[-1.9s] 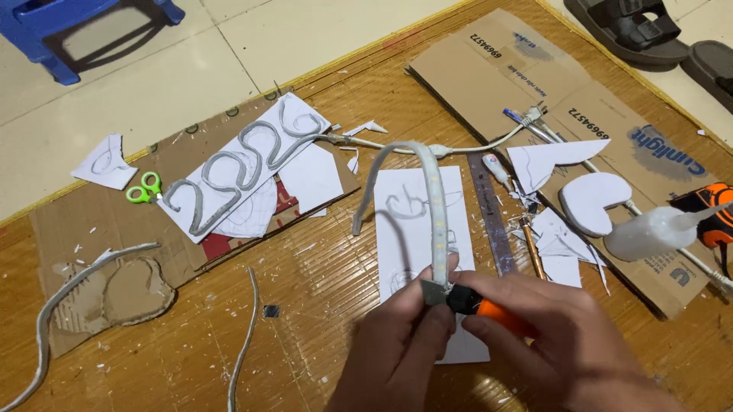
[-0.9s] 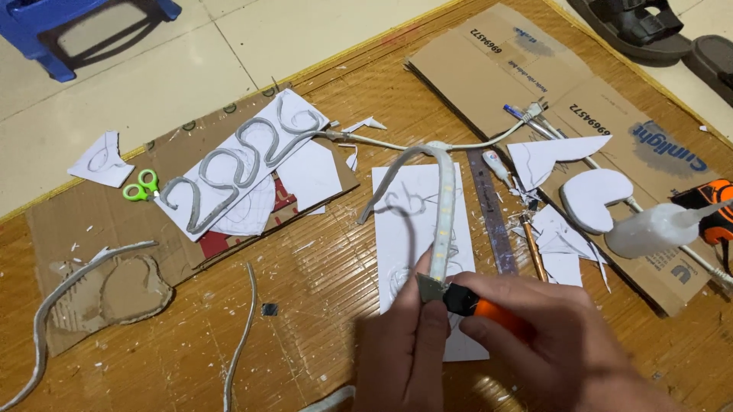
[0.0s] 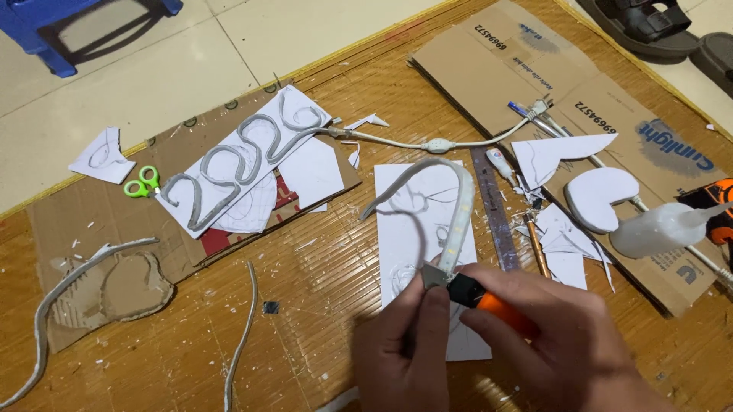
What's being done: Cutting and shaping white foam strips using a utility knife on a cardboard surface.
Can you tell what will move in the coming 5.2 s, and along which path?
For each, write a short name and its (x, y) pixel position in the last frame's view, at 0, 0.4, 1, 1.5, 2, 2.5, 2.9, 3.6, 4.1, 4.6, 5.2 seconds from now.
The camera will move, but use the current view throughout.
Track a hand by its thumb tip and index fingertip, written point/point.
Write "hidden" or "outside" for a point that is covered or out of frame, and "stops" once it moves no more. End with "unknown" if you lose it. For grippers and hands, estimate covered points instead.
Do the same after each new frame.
orange and black utility knife: (495, 307) (494, 304) (505, 294) (518, 283) (546, 269) (562, 270) (503, 303) (503, 324) (496, 312) stops
long white flexible strip: (455, 240) (451, 237) (416, 235) (445, 237) (142, 181) (392, 242) (407, 253) (445, 261) (436, 255) (433, 255) (444, 253)
left hand: (438, 302)/(443, 271) (439, 302)/(445, 266) (422, 288)/(437, 265) (434, 288)/(426, 238) (145, 256)/(165, 245) (375, 268)/(411, 283) (424, 292)/(435, 252) (468, 344)/(473, 276) (450, 318)/(462, 266) (444, 312)/(460, 264) (451, 319)/(468, 277)
right hand: (474, 323)/(459, 277) (471, 315)/(463, 271) (492, 305)/(464, 271) (505, 293)/(487, 254) (523, 280)/(505, 224) (539, 279)/(521, 219) (485, 318)/(462, 303) (475, 342)/(452, 343) (470, 331)/(457, 323) (471, 330)/(458, 320) (475, 330)/(457, 332)

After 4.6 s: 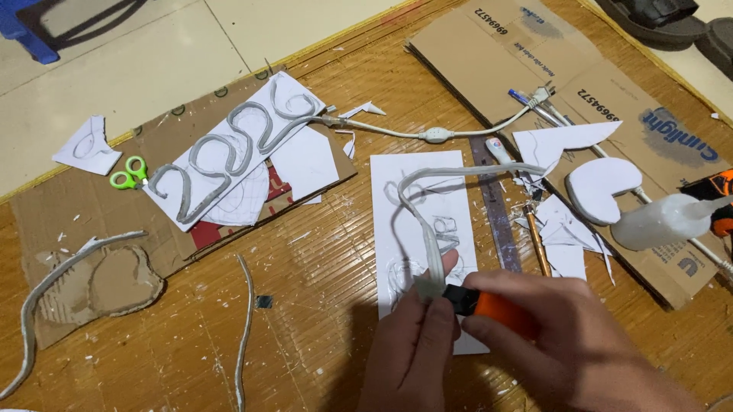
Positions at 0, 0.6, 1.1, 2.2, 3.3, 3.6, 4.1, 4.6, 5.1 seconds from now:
long white flexible strip: (433, 252) (444, 250) (446, 248) stops
left hand: (444, 311)/(460, 261) (451, 318)/(469, 275) (449, 311)/(469, 281) (449, 305)/(464, 308) (445, 307)/(464, 295) (443, 305)/(464, 292) (440, 305)/(459, 288) (440, 308)/(462, 277) (438, 303)/(459, 295)
right hand: (471, 328)/(458, 317) (475, 329)/(457, 330) (475, 322)/(456, 298) (476, 321)/(452, 307) (471, 317)/(455, 306) (474, 318)/(460, 292) (467, 321)/(456, 285) stops

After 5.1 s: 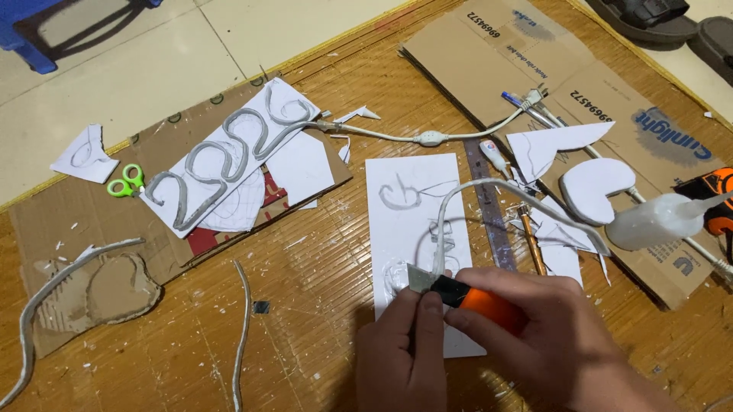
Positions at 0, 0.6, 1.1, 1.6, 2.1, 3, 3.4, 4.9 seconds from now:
orange and black utility knife: (481, 303) (490, 297) (490, 287) (478, 308) (484, 293) (458, 299) (453, 291) (438, 317)
long white flexible strip: (440, 246) (448, 244) (424, 246) (399, 260) (318, 251) (280, 255) (314, 266) (282, 266)
left hand: (430, 306)/(451, 298) (442, 307)/(457, 292) (430, 299)/(449, 302) (428, 292)/(432, 307) (344, 261)/(353, 258) (311, 250)/(322, 267) (380, 273)/(346, 278) (355, 258)/(298, 242)
right hand: (457, 322)/(447, 290) (467, 326)/(449, 303) (475, 312)/(460, 276) (458, 331)/(452, 303) (489, 318)/(461, 263) (462, 319)/(432, 303) (463, 310)/(447, 319) (443, 342)/(427, 334)

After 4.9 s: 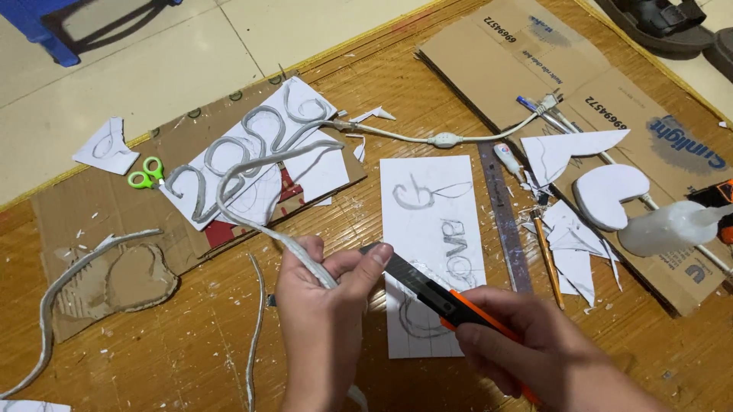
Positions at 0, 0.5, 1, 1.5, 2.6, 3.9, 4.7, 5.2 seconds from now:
orange and black utility knife: (455, 311) (478, 292) (485, 279) (496, 283) (499, 293) (523, 262) (530, 259) (584, 231)
long white flexible strip: (304, 255) (267, 247) (360, 253) (383, 252) (387, 254) (360, 256) (364, 264) (364, 254)
white foam board with Love sketch: (435, 254) (435, 254) (435, 254) (435, 254) (435, 254) (435, 254) (458, 247) (508, 220)
left hand: (377, 248)/(317, 233) (300, 236)/(333, 264) (369, 270)/(412, 247) (386, 259)/(434, 245) (371, 261)/(430, 253) (374, 255)/(413, 254) (394, 273)/(405, 258) (382, 257)/(394, 246)
right hand: (459, 336)/(443, 328) (479, 304)/(466, 320) (491, 301)/(466, 297) (502, 308)/(473, 287) (500, 309)/(470, 307) (526, 268)/(503, 265) (497, 275)/(508, 288) (546, 250)/(563, 265)

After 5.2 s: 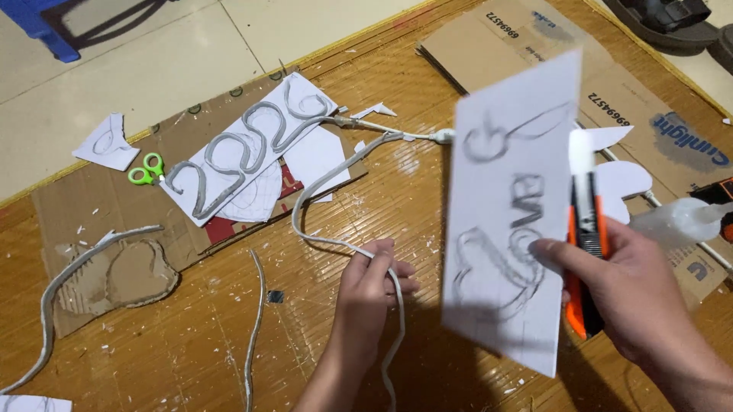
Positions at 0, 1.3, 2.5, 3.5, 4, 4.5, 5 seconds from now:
orange and black utility knife: (585, 229) (496, 277) (495, 295) (504, 301) (506, 303) (508, 304) (514, 309)
long white flexible strip: (364, 252) (414, 244) (427, 241) (436, 250) (440, 252) (441, 252) (446, 254)
white foam board with Love sketch: (510, 217) (448, 251) stops
left hand: (383, 255)/(395, 244) (424, 271)/(445, 253) (443, 294)/(456, 303) (471, 317)/(465, 323) (476, 323)/(468, 325) (478, 328)/(473, 329) (478, 331)/(480, 330)
right hand: (547, 248)/(564, 264) (500, 285)/(466, 272) (487, 309)/(457, 266) (493, 317)/(462, 281) (493, 319)/(463, 287) (496, 322)/(465, 287) (497, 326)/(468, 290)

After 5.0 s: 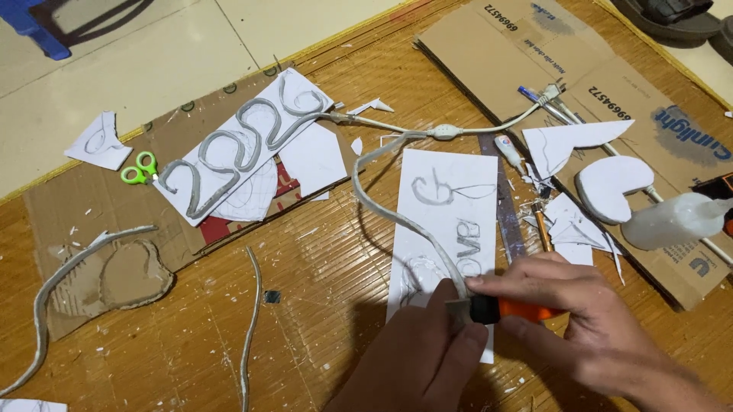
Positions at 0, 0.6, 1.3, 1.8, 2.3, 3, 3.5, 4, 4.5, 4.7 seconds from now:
orange and black utility knife: (513, 309) (515, 312) (514, 313) (515, 312) (513, 309) (515, 316) (509, 339) (506, 332) (502, 320) (501, 299)
long white flexible strip: (443, 254) (444, 256) (446, 257) (446, 256) (446, 257) (442, 259) (425, 278) (432, 276) (433, 266) (435, 253)
left hand: (476, 334)/(479, 332) (481, 332)/(480, 322) (478, 335)/(475, 326) (479, 330)/(476, 327) (472, 323)/(473, 324) (475, 330)/(482, 314) (448, 358)/(453, 323) (454, 333)/(455, 332) (463, 314)/(473, 322) (458, 298)/(465, 293)
right hand: (496, 327)/(467, 290) (497, 331)/(468, 297) (499, 328)/(466, 295) (499, 326)/(465, 293) (495, 326)/(471, 296) (497, 341)/(466, 302) (497, 357)/(456, 318) (479, 342)/(455, 315) (484, 335)/(456, 300) (488, 308)/(463, 278)

